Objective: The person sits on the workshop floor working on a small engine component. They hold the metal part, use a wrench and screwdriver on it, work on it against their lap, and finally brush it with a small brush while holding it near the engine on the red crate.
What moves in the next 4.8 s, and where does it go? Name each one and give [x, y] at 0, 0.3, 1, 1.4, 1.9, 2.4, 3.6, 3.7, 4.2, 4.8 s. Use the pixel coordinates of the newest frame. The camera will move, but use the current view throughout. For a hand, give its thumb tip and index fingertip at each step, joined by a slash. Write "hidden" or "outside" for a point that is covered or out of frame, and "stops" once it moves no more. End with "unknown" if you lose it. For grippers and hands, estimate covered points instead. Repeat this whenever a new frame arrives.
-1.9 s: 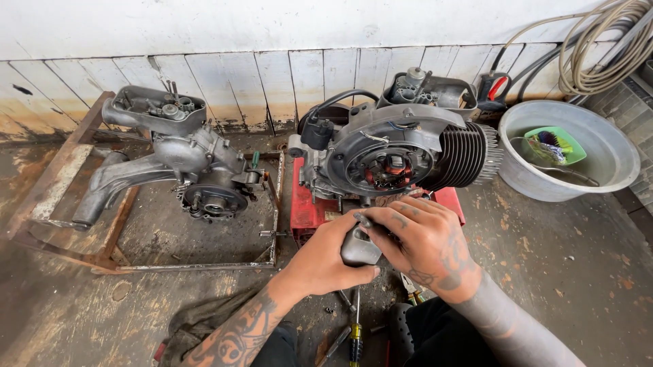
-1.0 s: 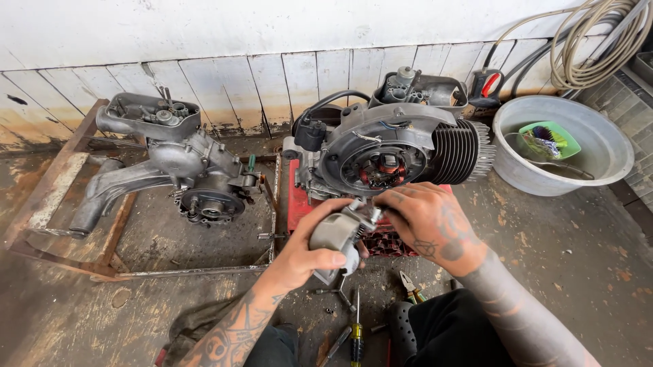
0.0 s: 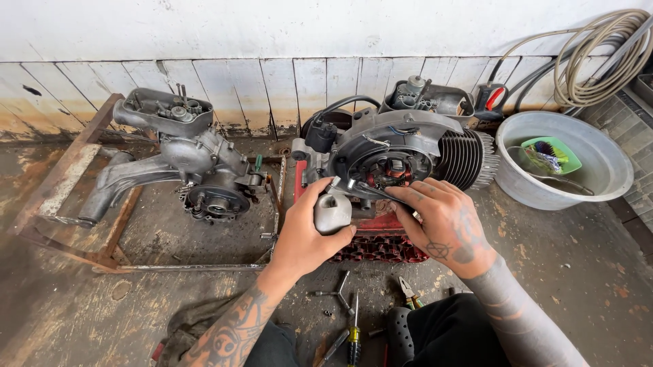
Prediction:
grey metal gear selector housing: [333, 211] [335, 212] [351, 235] [345, 232] [340, 216] [367, 232] [338, 231] [339, 231] [334, 225] [358, 224]
small steel wrench: [375, 192] [376, 193] hidden hidden [371, 198] [382, 208] [398, 179] [399, 181] [401, 179] [383, 237]
left hand: [352, 231]/[336, 182] [355, 235]/[341, 188] [363, 261]/[373, 209] [362, 260]/[368, 204] [360, 239]/[351, 195] [382, 255]/[369, 210] [330, 232]/[356, 186] [331, 232]/[357, 187] [333, 223]/[346, 185] [379, 246]/[366, 199]
right hand: [394, 203]/[389, 195] [394, 201]/[389, 195] [395, 207]/[384, 196] [394, 207]/[386, 196] [384, 209]/[382, 202] [379, 215]/[383, 207] [426, 169]/[419, 171] [426, 169]/[418, 171] [424, 175]/[424, 171] [373, 234]/[377, 230]

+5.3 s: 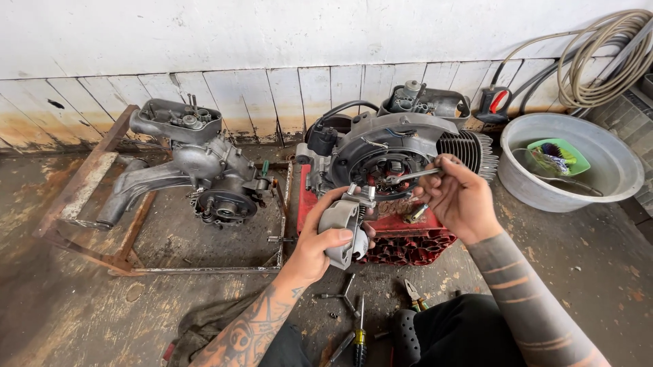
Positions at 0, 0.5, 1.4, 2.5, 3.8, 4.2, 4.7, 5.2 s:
grey metal gear selector housing: [344, 229] [347, 232] [361, 224] [347, 233] [360, 221] [353, 227] [354, 232] [355, 235]
small steel wrench: [413, 175] [400, 186] [409, 208] [405, 190] [407, 210] [422, 178] [407, 192] [409, 194]
left hand: [349, 236]/[357, 191] [348, 239]/[362, 192] [379, 242]/[368, 199] [348, 241]/[361, 193] [377, 242]/[364, 200] [364, 243]/[362, 194] [363, 252]/[368, 195] [359, 255]/[371, 196]
right hand: [447, 158]/[439, 161] [428, 169]/[420, 170] [400, 207]/[415, 205] [435, 168]/[426, 178] [396, 214]/[400, 205] [457, 166]/[449, 166] [436, 177]/[426, 177] [436, 182]/[428, 180]

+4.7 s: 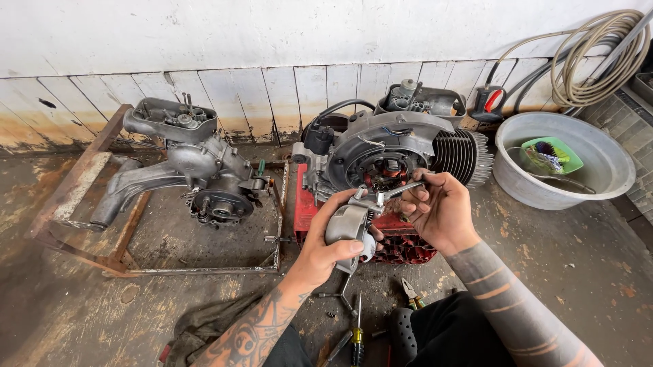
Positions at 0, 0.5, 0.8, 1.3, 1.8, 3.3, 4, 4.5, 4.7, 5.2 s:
grey metal gear selector housing: [351, 229] [351, 233] [349, 231] [345, 219] [361, 225] [354, 228] [344, 217] [369, 227] [352, 220] [353, 225]
small steel wrench: [403, 190] [404, 191] [404, 190] [411, 183] [402, 204] [408, 189] [412, 181] [433, 188] [445, 166] [408, 180]
left hand: [360, 250]/[364, 193] [356, 252]/[367, 194] [355, 252]/[363, 193] [361, 240]/[347, 188] [379, 245]/[366, 196] [369, 256]/[368, 193] [362, 238]/[348, 185] [386, 248]/[377, 194] [367, 244]/[359, 191] [365, 252]/[363, 193]
right hand: [432, 174]/[421, 174] [432, 179]/[423, 177] [435, 178]/[425, 176] [444, 177]/[436, 174] [388, 205]/[396, 197] [433, 167]/[425, 175] [441, 169]/[431, 173] [434, 190]/[432, 180] [474, 160]/[461, 157] [437, 160]/[424, 165]

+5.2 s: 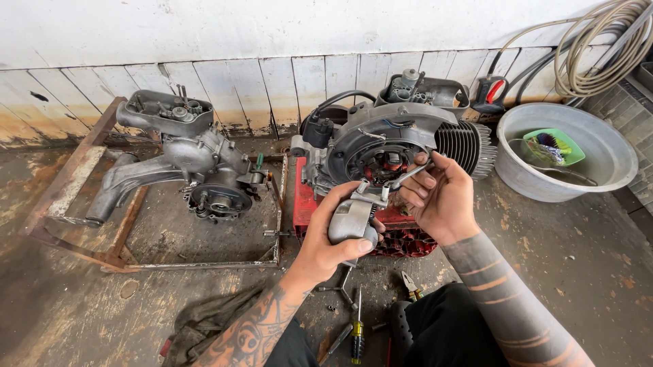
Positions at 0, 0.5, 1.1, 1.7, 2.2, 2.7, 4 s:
grey metal gear selector housing: [354, 220] [352, 222] [349, 208] [350, 207] [355, 217] [350, 205] [351, 219]
small steel wrench: [410, 173] [406, 177] [402, 175] [433, 161] [407, 171] [407, 170] [400, 177]
left hand: [367, 248]/[364, 187] [364, 248]/[363, 186] [373, 228]/[352, 178] [372, 232]/[352, 175] [373, 243]/[361, 181] [372, 226]/[352, 176] [366, 245]/[359, 182]
right hand: [439, 153]/[427, 158] [433, 159]/[422, 162] [416, 173]/[407, 172] [471, 145]/[458, 149] [438, 153]/[428, 154] [428, 156]/[417, 163] [423, 158]/[418, 161]

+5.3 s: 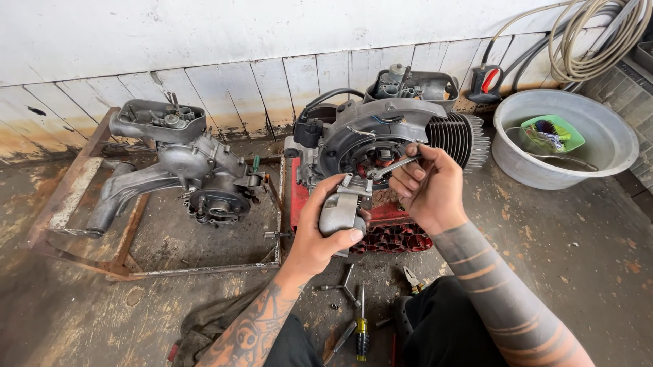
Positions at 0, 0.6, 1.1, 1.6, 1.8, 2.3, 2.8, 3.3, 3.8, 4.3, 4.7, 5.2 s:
grey metal gear selector housing: [343, 211] [340, 217] [336, 207] [333, 208] [337, 213] [335, 212] [335, 208] [329, 209] [336, 231] [333, 229] [327, 222] [329, 222]
small steel wrench: [396, 165] [388, 171] [367, 206] [404, 158] [392, 165] [387, 167] [395, 156] [397, 161] [374, 169] [368, 171] [365, 168] [372, 165]
left hand: [359, 236]/[349, 179] [352, 239]/[351, 181] [357, 223]/[341, 180] [346, 226]/[337, 177] [347, 235]/[344, 179] [351, 230]/[341, 176] [351, 222]/[337, 172] [354, 226]/[330, 164] [333, 243]/[334, 193] [324, 234]/[330, 188] [316, 218]/[324, 178] [314, 206]/[321, 173]
right hand: [425, 147]/[416, 149] [413, 151]/[404, 154] [354, 203]/[355, 201] [432, 139]/[422, 146] [425, 142]/[417, 147] [420, 144]/[412, 151] [419, 139]/[409, 142] [427, 143]/[419, 146] [405, 149]/[397, 155] [392, 156]/[383, 161] [385, 157]/[375, 158] [393, 156]/[388, 157]

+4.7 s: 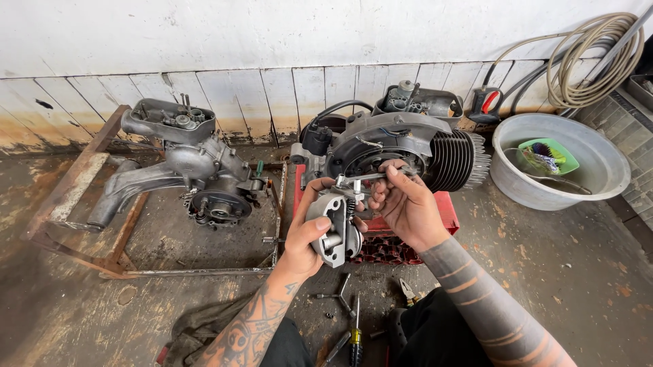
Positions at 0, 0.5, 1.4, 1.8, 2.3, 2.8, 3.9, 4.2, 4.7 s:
grey metal gear selector housing: [336, 225] [338, 226] [339, 230] [334, 222] [334, 219] [279, 230] [207, 276] [218, 284] [303, 260]
small steel wrench: [373, 176] [379, 176] [382, 178] [387, 174] [392, 171] [414, 191] [349, 324] outside outside
left hand: [326, 221]/[334, 183] [326, 208]/[333, 178] [324, 214]/[338, 181] [330, 208]/[330, 176] [337, 208]/[332, 169] [264, 212]/[279, 196] [196, 264]/[209, 260] [208, 273]/[225, 259] [297, 245]/[308, 244]
right hand: [393, 167]/[384, 167] [401, 166]/[396, 167] [412, 161]/[401, 168] [413, 162]/[404, 167] [420, 156]/[413, 162] [426, 179]/[427, 179] [354, 327]/[360, 322] outside [355, 314]/[354, 315]

